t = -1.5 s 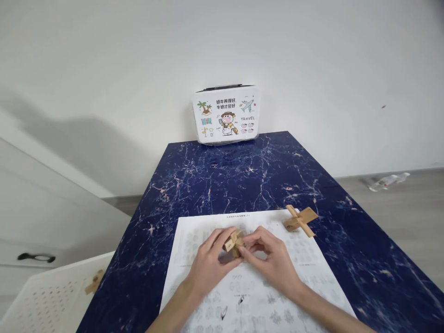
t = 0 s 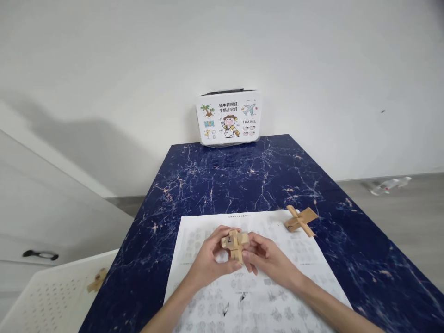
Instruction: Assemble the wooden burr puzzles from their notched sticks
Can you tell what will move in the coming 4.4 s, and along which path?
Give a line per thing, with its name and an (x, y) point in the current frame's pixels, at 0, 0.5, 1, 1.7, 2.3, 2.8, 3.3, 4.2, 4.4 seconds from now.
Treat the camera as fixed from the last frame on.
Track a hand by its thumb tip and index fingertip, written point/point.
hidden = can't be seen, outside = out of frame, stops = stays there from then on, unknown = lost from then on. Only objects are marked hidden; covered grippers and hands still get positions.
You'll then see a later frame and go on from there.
small chunky wooden burr puzzle: (234, 244) (236, 245) (237, 249) (277, 209) stops
left hand: (243, 263)/(241, 233) (247, 269)/(243, 234) (247, 268)/(242, 232) (232, 237)/(230, 228) (233, 236)/(235, 239) (242, 257)/(236, 265) stops
right hand: (242, 250)/(244, 252) (247, 244)/(244, 239) (245, 239)/(252, 260) (272, 212)/(269, 214) (251, 233)/(252, 244) (250, 230)/(251, 240) (252, 229)/(251, 238) (268, 221)/(273, 232) (273, 217)/(274, 233)

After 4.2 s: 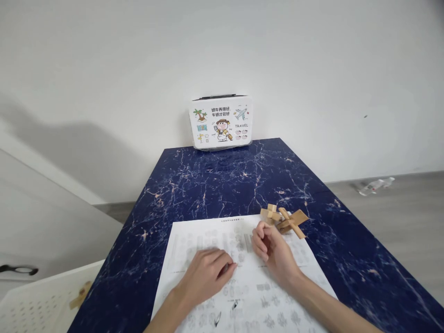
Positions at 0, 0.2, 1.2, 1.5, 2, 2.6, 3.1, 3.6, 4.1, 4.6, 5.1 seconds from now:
flat wooden piece with L-shaped notch: (293, 221) (293, 221) (295, 217) (291, 216) (254, 233) (238, 268) (230, 253) (232, 250) (231, 248) (225, 248) (231, 248)
flat slotted wooden piece: hidden hidden hidden hidden hidden hidden hidden hidden hidden (236, 246) (231, 257)
left hand: (233, 262)/(229, 272) (233, 262)/(229, 272) (233, 263)/(229, 272) (234, 263)/(229, 273) (231, 258)/(227, 268) (231, 314)/(237, 239) (231, 290)/(228, 232) (236, 299)/(228, 234) (235, 294)/(227, 230) (238, 279)/(224, 228) (231, 265)/(229, 230)
right hand: (260, 226)/(264, 238) (264, 222)/(266, 238) (286, 211)/(280, 230) (279, 211)/(273, 230) (246, 241)/(256, 275) (234, 280)/(244, 293) (234, 267)/(238, 277) (236, 258)/(244, 273) (238, 260)/(241, 272) (237, 259)/(236, 258) (240, 245)/(237, 251)

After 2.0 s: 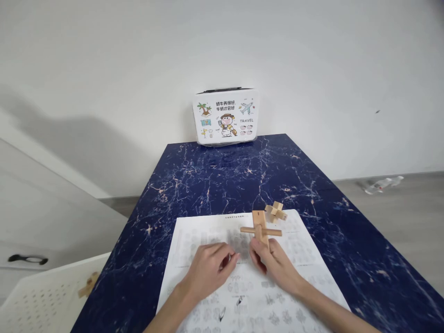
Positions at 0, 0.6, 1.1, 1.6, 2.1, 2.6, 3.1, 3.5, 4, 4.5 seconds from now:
flat wooden piece with L-shaped notch: (260, 230) (244, 264) (235, 249) (237, 246) (236, 244) (230, 244) (236, 245) (236, 243) (236, 246) (233, 246)
flat slotted wooden piece: hidden hidden hidden hidden hidden (242, 243) (236, 253) (232, 252) (230, 244) (190, 219)
left hand: (235, 254)/(232, 264) (238, 311)/(243, 235) (237, 287)/(233, 228) (242, 295)/(233, 230) (241, 291)/(233, 227) (243, 275)/(229, 224) (235, 261)/(234, 227) (232, 260)/(234, 228) (238, 266)/(224, 219) (201, 223)/(181, 208)
right hand: (252, 238)/(262, 272) (239, 276)/(249, 289) (239, 263)/(243, 273) (241, 254)/(249, 270) (243, 257)/(246, 268) (242, 255)/(241, 255) (246, 242)/(242, 247) stops

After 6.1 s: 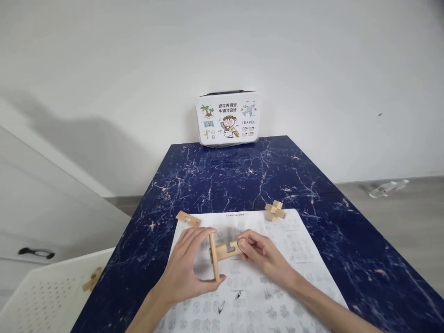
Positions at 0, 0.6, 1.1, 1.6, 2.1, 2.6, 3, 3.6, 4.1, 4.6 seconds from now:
flat wooden piece with L-shaped notch: (228, 250) (228, 249) (231, 240) (198, 252) (174, 240) (173, 236) stops
flat notched wooden piece: (214, 257) (177, 238) (176, 228) stops
left hand: (221, 272)/(219, 233) (190, 243)/(171, 225) (197, 241)/(192, 223) (184, 241)/(180, 261) (166, 230)/(161, 248) (194, 232)/(190, 243) (233, 237)/(230, 246) (232, 242)/(230, 250) stops
right hand: (238, 241)/(237, 249) (241, 239)/(240, 250) (244, 234)/(242, 242) (241, 243)/(237, 243) (241, 242)/(237, 245) (240, 242)/(237, 246) (252, 223)/(251, 234) (251, 223)/(251, 235) (253, 222)/(252, 232) (267, 210)/(267, 201)

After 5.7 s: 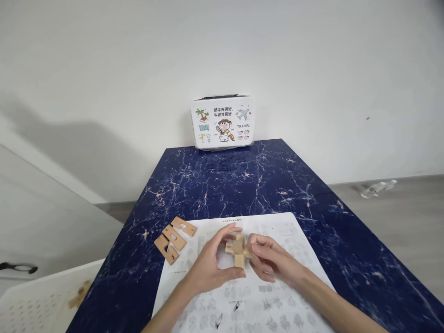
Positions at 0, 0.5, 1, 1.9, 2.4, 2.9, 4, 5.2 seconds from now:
small chunky wooden burr puzzle: (238, 250) (232, 243) (230, 241) (229, 243) (232, 249) (235, 246) (230, 239) (239, 248)
left hand: (248, 276)/(239, 228) (239, 258)/(233, 232) (235, 248)/(233, 233) (241, 257)/(236, 236) (228, 236)/(238, 232) (231, 236)/(237, 242) (228, 232)/(230, 232) (238, 247)/(236, 243)
right hand: (252, 246)/(258, 258) (242, 243)/(239, 242) (247, 250)/(236, 241) (242, 254)/(238, 243) (242, 255)/(233, 243) (245, 245)/(240, 235) (247, 247)/(247, 225) (244, 258)/(239, 234)

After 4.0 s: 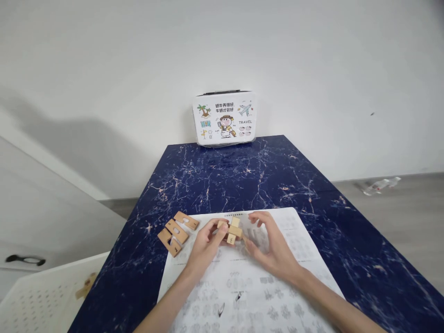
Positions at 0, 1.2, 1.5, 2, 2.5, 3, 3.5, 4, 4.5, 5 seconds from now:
small chunky wooden burr puzzle: (232, 231) (241, 240) (242, 241) (243, 243) (245, 247) (247, 246) (252, 254) (247, 241) (246, 243) (237, 244)
short notched wooden stick: hidden hidden hidden hidden hidden hidden (259, 277) (290, 301) (229, 246) (231, 246)
short notched wooden stick: hidden hidden hidden hidden hidden hidden hidden (253, 226) (259, 236) (245, 242)
left hand: (230, 225)/(232, 225) (240, 239)/(237, 235) (241, 242)/(237, 235) (250, 258)/(243, 248) (247, 259)/(252, 258) (250, 256)/(254, 259) (257, 271)/(261, 273) (292, 317)/(298, 316) (227, 235)/(225, 233) (243, 257)/(234, 229)
right hand: (248, 240)/(249, 218) (246, 249)/(241, 227) (247, 247)/(243, 223) (245, 252)/(242, 227) (249, 248)/(241, 227) (252, 247)/(244, 226) (259, 254)/(246, 230) (251, 243)/(249, 221) (269, 249)/(255, 237) (261, 257)/(237, 233)

